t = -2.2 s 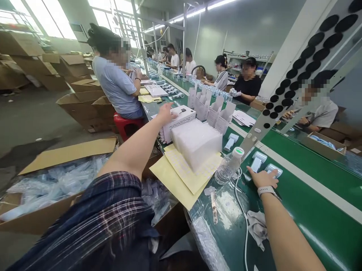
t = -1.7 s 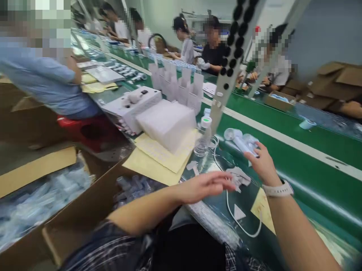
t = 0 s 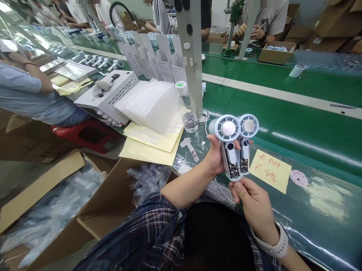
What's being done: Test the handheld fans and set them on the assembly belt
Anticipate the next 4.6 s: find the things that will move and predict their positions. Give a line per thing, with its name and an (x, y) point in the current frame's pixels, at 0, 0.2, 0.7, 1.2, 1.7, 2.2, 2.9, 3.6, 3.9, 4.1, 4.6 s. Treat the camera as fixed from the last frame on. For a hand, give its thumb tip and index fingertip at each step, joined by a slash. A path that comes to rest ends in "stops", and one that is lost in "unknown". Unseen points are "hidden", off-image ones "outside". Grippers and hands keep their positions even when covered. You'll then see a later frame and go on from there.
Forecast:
light blue handheld fan: (229, 146) (228, 144) (233, 147) (217, 141) (220, 150) (225, 149) (268, 167) (263, 163) (254, 157) (260, 164) (257, 161)
light blue handheld fan: (246, 142) (246, 142) (248, 143) (236, 138) (238, 142) (236, 137) (294, 180) (284, 174) (280, 174) (279, 177) (276, 177)
white charging cable: (222, 192) (224, 189) (225, 195) (232, 195) (235, 194) (237, 192) (213, 137) stops
left hand: (207, 132)/(238, 151) (208, 137)/(236, 154) (212, 137)/(239, 154) (195, 125)/(226, 147) (195, 140)/(226, 156) (202, 141)/(230, 142) (258, 186)/(251, 168) (255, 180)/(247, 166) (250, 166)/(242, 156) (253, 177)/(248, 167) (252, 171)/(249, 159)
right hand: (234, 178)/(231, 192) (231, 180)/(235, 198) (237, 177)/(232, 190) (237, 179)/(233, 192) (238, 178)/(237, 197) (251, 174)/(243, 175) (280, 188)/(281, 175) (269, 184)/(268, 171) (269, 180)/(267, 173) (269, 185)/(265, 172) (268, 180)/(263, 171)

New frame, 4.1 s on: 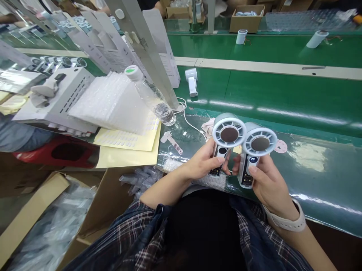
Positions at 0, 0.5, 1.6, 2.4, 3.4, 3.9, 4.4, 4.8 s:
light blue handheld fan: (225, 145) (221, 141) (221, 139) (234, 147) (228, 147) (228, 137) (227, 129) (205, 127)
light blue handheld fan: (255, 153) (253, 153) (260, 151) (261, 154) (260, 164) (243, 169) (243, 170) (230, 162)
left hand: (230, 159)/(226, 149) (228, 153)/(228, 141) (230, 156)/(221, 144) (223, 142)/(224, 143) (226, 146)/(240, 147) unknown
right hand: (247, 162)/(244, 150) (246, 158)/(243, 149) (262, 152)/(250, 148) (266, 156)/(254, 158) (270, 164)/(253, 158) (244, 173)/(239, 162) (244, 169)/(239, 163) (237, 163)/(228, 161)

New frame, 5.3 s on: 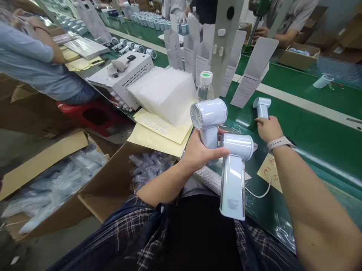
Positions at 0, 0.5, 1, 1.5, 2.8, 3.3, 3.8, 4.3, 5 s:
light blue handheld fan: (209, 123) (257, 139) (318, 186) (249, 173) (256, 168) stops
light blue handheld fan: (235, 169) (272, 199) (312, 258) (286, 225) (298, 202) (298, 205) (284, 181) (229, 150) (226, 154)
light blue handheld fan: (262, 109) (251, 125) (234, 149) stops
clear plastic water bottle: (205, 89) (205, 89) (205, 89) (205, 89) (214, 105) (216, 100) (205, 100) stops
left hand: (233, 152)/(218, 131) (276, 175)/(251, 137) (327, 238)/(279, 164) (250, 167)/(241, 160) (232, 132)/(231, 135) (241, 132)/(235, 132) (217, 111)/(204, 95) (223, 154)/(228, 147) (230, 154)/(228, 158)
right hand: (255, 124)/(251, 124) (290, 198)/(272, 165) outside/(300, 202) (305, 244)/(291, 191) (308, 205)/(296, 182) (309, 206)/(295, 183) (290, 181)/(287, 163) (229, 157)/(233, 144) (251, 143)/(250, 147)

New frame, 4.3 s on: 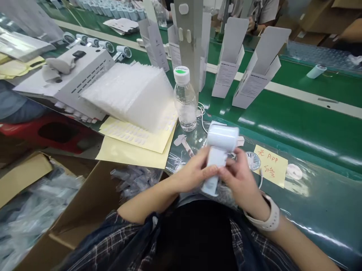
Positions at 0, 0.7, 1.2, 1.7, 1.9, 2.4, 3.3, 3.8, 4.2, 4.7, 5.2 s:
light blue handheld fan: (218, 154) (215, 158) (227, 164) (225, 165) (223, 167) (226, 165) (302, 194) (349, 206) outside outside (332, 196)
light blue handheld fan: (223, 154) (223, 154) (223, 154) (223, 154) (223, 154) (223, 154) (212, 135) (321, 191) (344, 198) (304, 173) (306, 186)
off-white wiping cloth: (240, 141) (239, 138) (243, 159) (243, 155) (244, 156) (265, 125) (241, 137) stops
left hand: (212, 163)/(217, 149) (220, 159)/(218, 160) unknown
right hand: (218, 164)/(221, 145) (240, 141)/(240, 145) (228, 156)/(233, 139) (230, 155)/(230, 140) (230, 158)/(230, 141) (260, 113)/(251, 124) (304, 201)/(284, 188) (358, 213)/(322, 189) outside/(355, 217) outside/(352, 185) (333, 190)/(323, 184)

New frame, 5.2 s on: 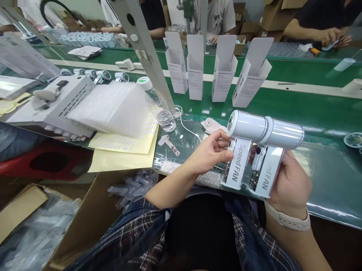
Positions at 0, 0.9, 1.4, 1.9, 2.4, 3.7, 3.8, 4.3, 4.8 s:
light blue handheld fan: (213, 149) (213, 149) (213, 149) (213, 149) hidden (207, 130) (211, 133) (198, 129) (232, 154)
light blue handheld fan: (275, 152) (288, 184) (321, 183) (349, 181) (291, 150) hidden hidden hidden hidden
light blue handheld fan: (243, 145) (242, 169) (221, 151) (198, 131) (273, 143) hidden hidden hidden hidden
white charging cable: (188, 131) (188, 131) (188, 131) (188, 131) (188, 131) (186, 132) (190, 139) (219, 179) (196, 136)
left hand: (239, 154)/(227, 143) (243, 165)/(257, 161) unknown
right hand: (275, 148)/(269, 145) (262, 189)/(275, 168) unknown

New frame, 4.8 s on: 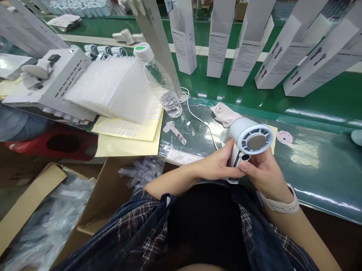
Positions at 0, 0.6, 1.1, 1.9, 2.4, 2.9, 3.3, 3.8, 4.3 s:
light blue handheld fan: (248, 146) (244, 143) (246, 139) (270, 150) (267, 150) (273, 140) (259, 141) (260, 149) (263, 144)
left hand: (249, 176)/(248, 149) (251, 172)/(247, 147) (253, 169)/(245, 140) (244, 173)/(263, 173) (244, 170)/(263, 173) (208, 132)/(206, 133) (235, 153)/(241, 165) (241, 174)/(258, 176) (243, 165)/(249, 144)
right hand: (235, 158)/(246, 123) (242, 155)/(244, 125) (250, 154)/(257, 127) (322, 153)/(302, 131) (290, 151)/(276, 135) (242, 139)/(249, 129) (282, 148)/(252, 134) (292, 168)/(263, 145) (292, 151)/(271, 130)

